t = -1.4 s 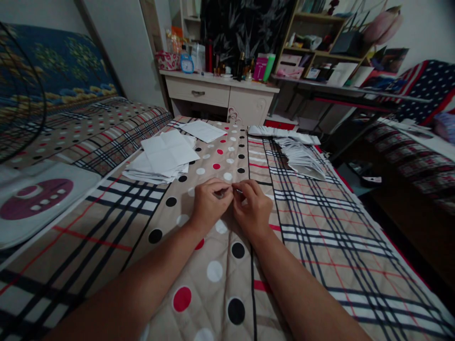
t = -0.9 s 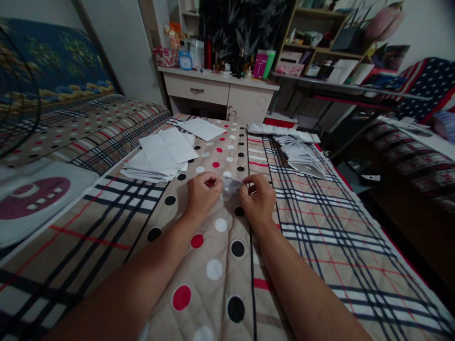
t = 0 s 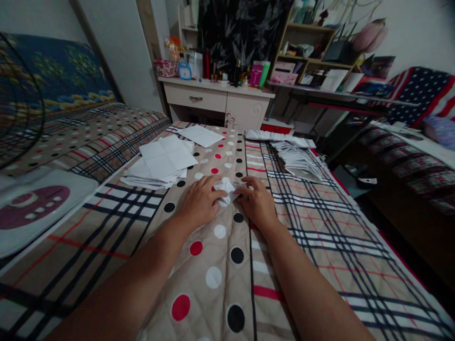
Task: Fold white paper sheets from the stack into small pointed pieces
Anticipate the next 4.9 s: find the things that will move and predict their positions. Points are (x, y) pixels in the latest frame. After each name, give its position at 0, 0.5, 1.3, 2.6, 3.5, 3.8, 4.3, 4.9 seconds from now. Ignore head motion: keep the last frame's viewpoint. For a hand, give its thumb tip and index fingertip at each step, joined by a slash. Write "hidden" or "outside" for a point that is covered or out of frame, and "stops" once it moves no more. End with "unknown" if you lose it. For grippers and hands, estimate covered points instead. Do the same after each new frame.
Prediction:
small folded pointed white paper: (228, 192) (229, 193) (226, 194) (232, 196) (231, 203) (229, 194) (225, 191) (227, 190)
left hand: (216, 201)/(227, 196) (225, 195)/(223, 197) (227, 198)/(225, 184) (227, 194)/(226, 197) (228, 199)/(228, 203) (231, 196)/(224, 181) (235, 192)/(231, 195) (224, 186)/(223, 181)
right hand: (242, 197)/(236, 195) (239, 195)/(237, 192) (238, 196)/(243, 201) (235, 193)/(239, 196) (230, 198)/(236, 200) (239, 190)/(243, 193) (236, 190)/(239, 191) (247, 196)/(240, 195)

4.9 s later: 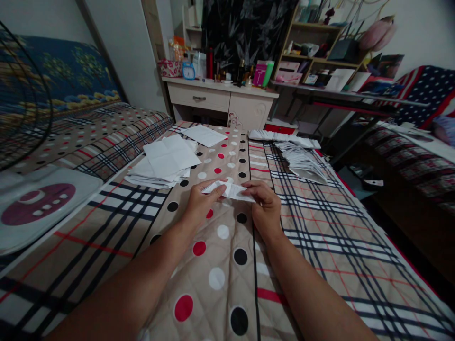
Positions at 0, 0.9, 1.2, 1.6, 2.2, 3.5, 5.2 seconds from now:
small folded pointed white paper: (230, 190) (233, 195) (231, 199) (233, 195) (235, 193) (308, 177) (310, 177)
left hand: (227, 186)/(227, 181) (230, 190)/(230, 188) (226, 188)/(228, 189) (203, 176)/(203, 188) (239, 199)/(236, 181) (231, 191)/(234, 196) (232, 197)/(234, 199)
right hand: (251, 196)/(244, 195) (240, 194)/(240, 197) (237, 196)/(237, 202) (250, 190)/(250, 201) (244, 187)/(248, 203) (317, 182)/(315, 183) unknown

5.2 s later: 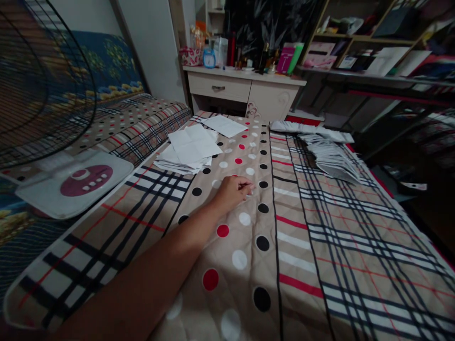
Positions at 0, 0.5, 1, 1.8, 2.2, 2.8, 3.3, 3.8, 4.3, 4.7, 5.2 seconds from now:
white paper sheet with printed side: (194, 143) (194, 143) (194, 143) (196, 141) (195, 140) (193, 139) (241, 149) (274, 166) (262, 191) (256, 185) (265, 173)
left hand: (254, 187)/(256, 190) (254, 187)/(257, 189) (254, 186)/(257, 190) (204, 161)/(193, 147) (206, 158)/(192, 147) (198, 154)/(198, 155) (238, 155)/(234, 149) (252, 171)/(260, 170) (242, 171)/(233, 155) (234, 171)/(237, 163) (242, 184)/(240, 184)

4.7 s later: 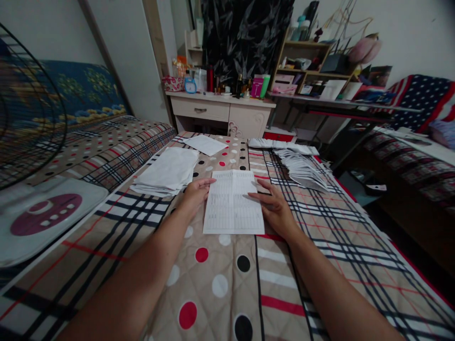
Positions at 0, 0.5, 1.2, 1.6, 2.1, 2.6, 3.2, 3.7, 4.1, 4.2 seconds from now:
white paper sheet with printed side: (234, 202) (242, 189) (241, 190) (244, 192) (245, 201) (246, 201) (246, 202) (244, 203) (239, 211) (238, 211)
left hand: (213, 189)/(216, 181) (222, 202)/(220, 202) (227, 198)/(224, 190) (230, 196)/(227, 190) (226, 185)/(224, 192) (224, 184)/(222, 184) (224, 184)/(220, 184) (225, 183)/(217, 181) (219, 194)/(221, 191) (219, 195)/(222, 195)
right hand: (257, 204)/(250, 195) (260, 197)/(256, 202) (257, 200)/(265, 204) (265, 191)/(260, 194) (267, 191)/(265, 193) (270, 192)/(271, 196) (269, 192)/(273, 197) (268, 191)/(274, 197) (260, 200)/(262, 199) (261, 202)/(261, 200)

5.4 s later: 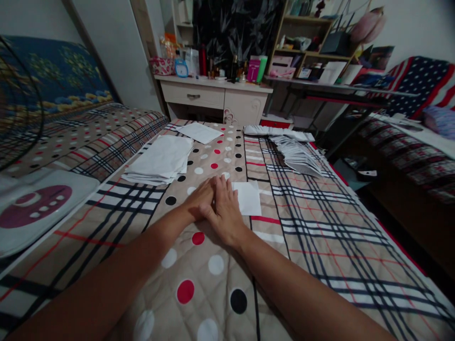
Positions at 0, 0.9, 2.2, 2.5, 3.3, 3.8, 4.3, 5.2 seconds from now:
white paper sheet with printed side: (242, 198) (228, 195) (229, 179) (231, 189) (233, 185) (232, 184) (233, 180) (234, 186)
right hand: (195, 205)/(215, 177) (243, 214)/(241, 191) (250, 178)/(251, 168) (247, 189)/(239, 180) (245, 191)/(240, 190) (244, 189)/(248, 188) (243, 187)/(252, 186) (251, 180)/(252, 187)

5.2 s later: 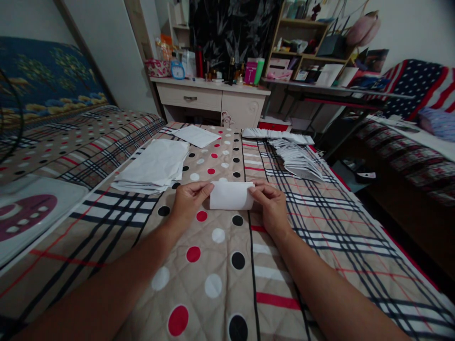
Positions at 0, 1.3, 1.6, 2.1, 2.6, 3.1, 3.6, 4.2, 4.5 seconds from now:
white paper sheet with printed side: (232, 195) (233, 200) (229, 204) (230, 206) (233, 208) (230, 205) (228, 205) (236, 195) (246, 183)
left hand: (215, 185)/(216, 185) (217, 190)/(210, 188) (213, 193)/(216, 187) (222, 201)/(229, 200) unknown
right hand: (250, 188)/(251, 196) (249, 189)/(257, 195) (244, 194)/(250, 193) (244, 197)/(243, 197) (182, 227)/(206, 181) (225, 213)/(234, 185) (234, 196)/(242, 178) (252, 181)/(250, 191) (266, 177)/(262, 188)

